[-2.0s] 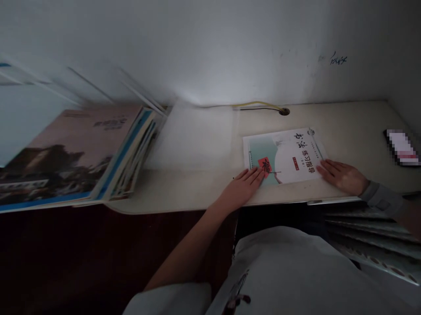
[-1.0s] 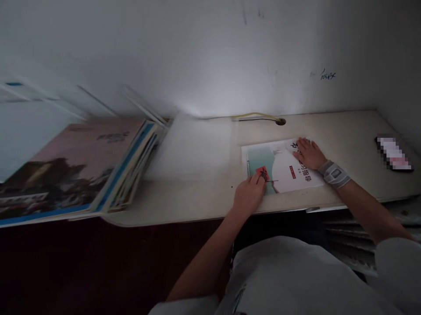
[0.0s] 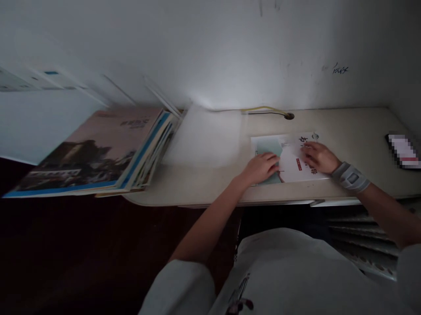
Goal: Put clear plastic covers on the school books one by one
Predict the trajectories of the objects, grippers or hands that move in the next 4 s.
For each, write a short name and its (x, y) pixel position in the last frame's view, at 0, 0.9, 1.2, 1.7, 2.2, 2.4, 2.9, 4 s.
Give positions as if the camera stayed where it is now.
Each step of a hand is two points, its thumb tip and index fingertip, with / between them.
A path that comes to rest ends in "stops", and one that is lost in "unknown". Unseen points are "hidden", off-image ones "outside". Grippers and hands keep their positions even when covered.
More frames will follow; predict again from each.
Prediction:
white and green calligraphy book: (289, 157) (287, 158) (288, 171) stops
left hand: (278, 168)/(279, 161) (266, 186)/(273, 180) (270, 204)/(275, 196) (262, 187)/(262, 177) (252, 170)/(251, 170) (254, 169)/(253, 165) (266, 167)/(262, 150) unknown
right hand: (303, 160)/(300, 151) (325, 181)/(314, 174) (324, 203)/(318, 189) (322, 189)/(323, 174) (323, 190)/(326, 171) (323, 190)/(326, 171) (310, 170)/(308, 156) (294, 203)/(289, 184)

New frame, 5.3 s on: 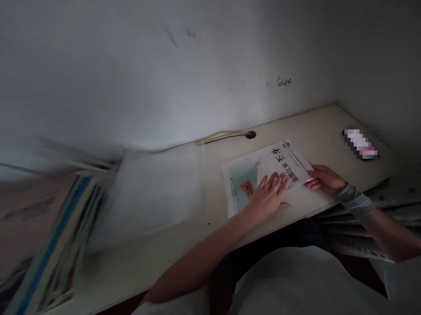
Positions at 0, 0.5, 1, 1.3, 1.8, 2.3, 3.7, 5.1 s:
white and green calligraphy book: (266, 175) (288, 144) (297, 128) (296, 128) (297, 129) (296, 129) (295, 131) (300, 135)
left hand: (282, 194)/(286, 176) (270, 164)/(280, 158) (291, 148)/(295, 144) (292, 150)/(294, 145) (291, 148)/(294, 146) (291, 157)/(293, 147) (290, 141)/(280, 131) (71, 262)/(74, 243)
right hand: (305, 172)/(303, 173) (322, 146)/(320, 146) (327, 125)/(325, 125) (314, 143)/(312, 142) (317, 139)/(315, 141) (311, 147)/(307, 138) (318, 137)/(320, 128) (255, 163)/(246, 165)

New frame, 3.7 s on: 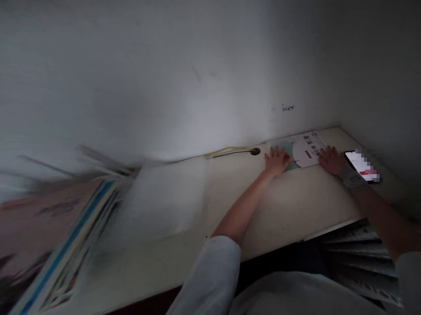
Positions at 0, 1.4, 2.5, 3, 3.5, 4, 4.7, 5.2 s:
clear plastic book cover: hidden (177, 236) (245, 209) (241, 215) (237, 220) stops
pink history book with blue edge: (43, 236) (43, 236) (43, 236) (43, 236) (20, 255) (132, 238) (251, 220) (264, 223)
left hand: (293, 159)/(284, 149) (86, 262)/(93, 244) (219, 268)/(212, 246) (233, 254)/(226, 232) (68, 258)/(52, 257) unknown
right hand: (320, 157)/(323, 148) (256, 180)/(248, 181) (292, 250)/(277, 247) (312, 236)/(292, 230) (292, 222)/(288, 202) (286, 219)/(282, 202) (280, 228)/(275, 212) (280, 214)/(277, 204)

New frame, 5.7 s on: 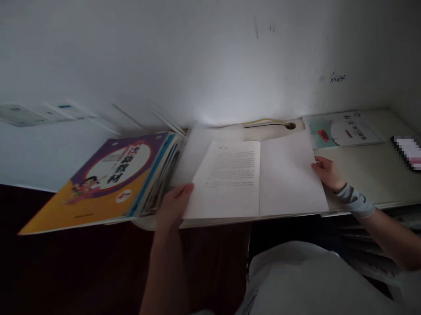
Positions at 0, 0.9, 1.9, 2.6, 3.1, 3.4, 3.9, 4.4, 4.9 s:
clear plastic book cover: (273, 180) (273, 180) (273, 180) (322, 179) (322, 180) (323, 180) (324, 181) (324, 183) (324, 185)
pink history book with blue edge: (259, 178) (265, 195) (256, 194) (259, 195) stops
left hand: (193, 187)/(196, 190) (308, 229)/(316, 210) (286, 221)/(297, 213) (296, 218)/(307, 211) stops
right hand: (312, 165)/(307, 160) (311, 179)/(307, 169) (319, 212)/(315, 194) (325, 214)/(319, 209) (320, 205)/(323, 194) (320, 204)/(319, 194) (325, 199)/(323, 202) (321, 214)/(320, 200) (334, 216)/(331, 210)

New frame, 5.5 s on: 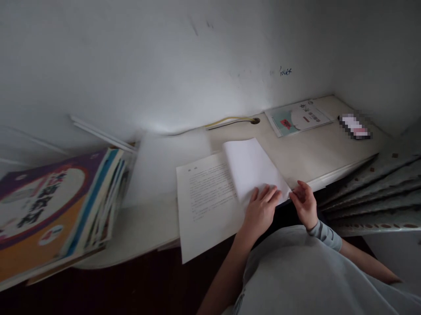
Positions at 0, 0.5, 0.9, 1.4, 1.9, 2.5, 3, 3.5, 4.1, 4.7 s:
clear plastic book cover: (289, 166) (289, 166) (291, 161) (298, 157) (299, 150) (289, 130) (292, 132) (290, 136) (289, 148) (291, 152)
pink history book with blue edge: (232, 192) (232, 193) (240, 189) (249, 182) (263, 181) (264, 172) (264, 168) (266, 168) (263, 172) (254, 175)
left hand: (272, 202)/(281, 194) (274, 202)/(283, 193) (284, 198)/(290, 189) (288, 174)/(290, 162) (265, 127)/(261, 129) (243, 121)/(234, 127) (235, 107)/(228, 122) (237, 116)/(235, 127) (256, 194)/(253, 176) (286, 158)/(273, 146)
right hand: (292, 194)/(298, 183) (300, 190)/(300, 185) (303, 191)/(310, 173) (312, 177)/(315, 162) (320, 165)/(323, 149) (312, 137)/(328, 119) (302, 142)/(319, 121) (302, 146)/(303, 144) (308, 152)/(315, 161) (301, 152)/(299, 139)

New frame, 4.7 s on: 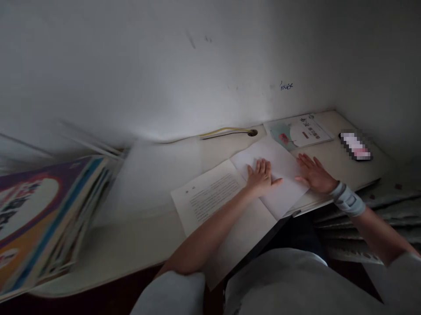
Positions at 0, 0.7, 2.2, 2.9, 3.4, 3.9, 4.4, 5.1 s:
clear plastic book cover: (288, 171) (295, 167) hidden (202, 215) (287, 183) (287, 183) (305, 170) (311, 174)
pink history book with blue edge: (247, 194) (247, 196) (253, 192) (266, 192) (260, 195) (261, 192) (263, 190) (267, 190)
left hand: (282, 178)/(270, 162) (275, 175)/(262, 157) unknown
right hand: (299, 173)/(298, 157) (301, 155)/(299, 148) (269, 218)/(259, 213) (279, 214)/(269, 207) (261, 222)/(252, 212) (306, 162)/(303, 153) (304, 152)/(301, 146) (305, 158)/(308, 161)

